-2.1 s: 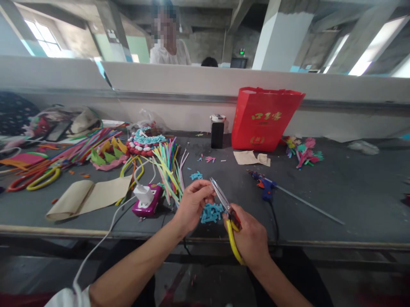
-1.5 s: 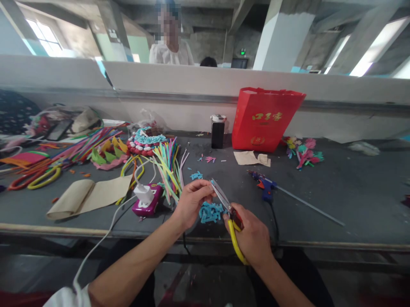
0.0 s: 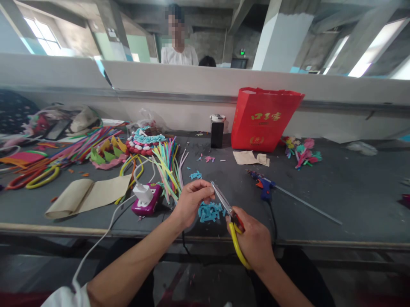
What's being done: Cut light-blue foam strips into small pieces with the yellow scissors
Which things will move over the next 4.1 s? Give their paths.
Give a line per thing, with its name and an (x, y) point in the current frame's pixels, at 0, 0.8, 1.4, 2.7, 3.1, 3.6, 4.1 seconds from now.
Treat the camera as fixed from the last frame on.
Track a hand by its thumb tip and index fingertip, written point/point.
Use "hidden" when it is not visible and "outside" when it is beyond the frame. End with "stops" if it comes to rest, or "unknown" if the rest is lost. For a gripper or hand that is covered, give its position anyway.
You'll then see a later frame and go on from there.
yellow and red handled scissors: (231, 217) (243, 209) (242, 204) (232, 199) (235, 198) (239, 202) (223, 208)
small light-blue strip piece: (212, 184) (216, 192) (223, 208) (215, 204) (215, 202) (216, 205) (200, 180)
left hand: (215, 190)/(212, 192) (217, 197)/(214, 197) (218, 211)/(219, 213) (211, 203)/(212, 207) (213, 203)/(214, 206) (216, 207)/(214, 209) (201, 185)/(196, 190)
right hand: (234, 219)/(229, 213) (230, 209)/(232, 203) (226, 205)/(231, 196) (217, 200)/(222, 192) (218, 200)/(223, 192) (220, 202)/(224, 193) (217, 208)/(220, 198)

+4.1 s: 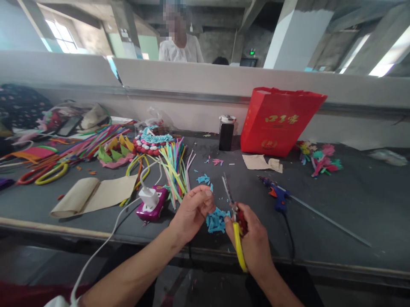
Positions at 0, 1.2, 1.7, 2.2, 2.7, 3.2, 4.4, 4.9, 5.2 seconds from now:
yellow and red handled scissors: (234, 218) (232, 224) (237, 227) (238, 229) (239, 230) (239, 230) (281, 233) (255, 288) outside
small light-blue strip piece: (212, 188) (215, 193) (222, 190) (221, 191) (222, 191) (221, 191) hidden hidden hidden
left hand: (212, 193)/(207, 198) (216, 193)/(214, 199) (224, 197)/(220, 201) (223, 197)/(220, 201) (224, 198)/(221, 201) (222, 197)/(219, 200) (200, 180)/(203, 179) (208, 213)/(216, 208) (206, 302)/(216, 292)
right hand: (229, 218)/(232, 207) (234, 228)/(230, 215) (239, 231)/(234, 218) (236, 229)/(235, 220) (237, 231)/(234, 224) (235, 230)/(236, 223) (266, 226)/(262, 222) (251, 295)/(246, 290) outside

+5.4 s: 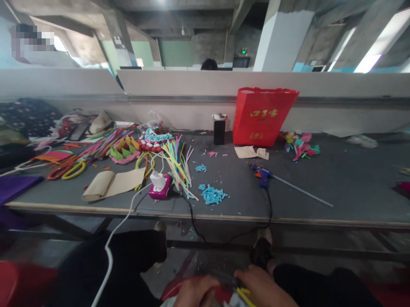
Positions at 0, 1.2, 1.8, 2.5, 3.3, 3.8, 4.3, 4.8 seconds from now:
yellow and red handled scissors: (235, 278) (207, 283) (206, 280) (241, 192) (229, 171) (233, 177) (239, 187) (239, 187)
small light-blue strip piece: hidden hidden hidden (211, 149) (213, 153) (216, 158) (222, 162) (223, 163)
left hand: (212, 292)/(223, 286) (215, 191)/(219, 191) (211, 185)/(213, 185) (210, 150)/(208, 151) (216, 155)/(215, 156) (219, 159)/(217, 162) (225, 164)/(221, 166) (225, 164)/(222, 166)

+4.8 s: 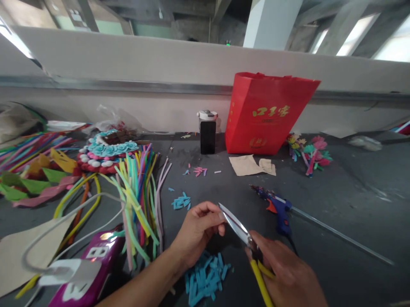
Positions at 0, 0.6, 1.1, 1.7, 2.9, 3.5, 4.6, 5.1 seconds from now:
yellow and red handled scissors: (252, 251) (256, 253) (257, 254) (258, 255) (256, 253) (257, 254) (265, 253) (272, 237)
small light-blue strip piece: (222, 210) (225, 211) (225, 211) (226, 212) (222, 209) (225, 212) (227, 213) (244, 237)
left hand: (228, 216)/(220, 215) (230, 218)/(223, 218) (230, 220)/(224, 219) (230, 219)/(224, 218) (225, 214)/(222, 211) (230, 219)/(228, 220) (230, 219)/(224, 218) (238, 243)/(243, 219)
right hand: (267, 260)/(250, 236) (260, 258)/(253, 239) (268, 264)/(253, 242) (260, 259)/(254, 241) (257, 257)/(253, 240) (259, 259)/(251, 242) (259, 252)/(256, 240) (251, 233)/(253, 222)

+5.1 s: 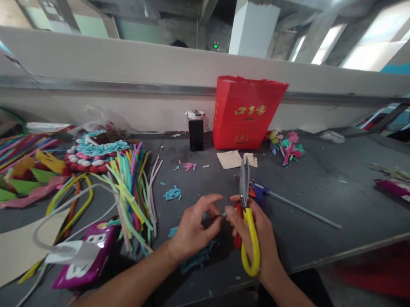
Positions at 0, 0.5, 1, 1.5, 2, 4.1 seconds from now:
yellow and red handled scissors: (245, 211) (245, 208) (242, 213) (232, 223) (226, 226) hidden
small light-blue strip piece: (224, 214) (225, 212) (224, 215) (201, 189) (202, 191) hidden
left hand: (219, 220)/(223, 199) (223, 213)/(224, 211) (227, 222)/(222, 223) (203, 194)/(200, 197) (204, 195)/(202, 197) (177, 190)/(180, 186)
right hand: (228, 209)/(233, 202) (230, 208)/(233, 199) (228, 212)/(229, 201) (225, 223)/(230, 212) (222, 226)/(225, 218) outside

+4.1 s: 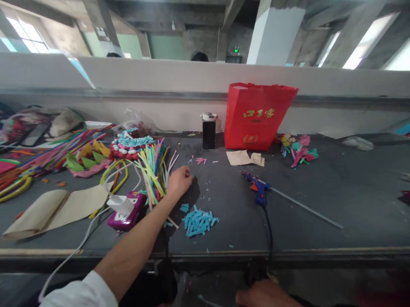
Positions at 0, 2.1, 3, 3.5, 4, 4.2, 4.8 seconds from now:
yellow and red handled scissors: hidden outside outside outside (196, 306) outside outside
left hand: (188, 176)/(191, 173) (263, 223)/(240, 198) (267, 227)/(243, 199) (256, 205)/(243, 191) (247, 249)/(249, 238) (192, 203)/(198, 202) (197, 204)/(200, 205)

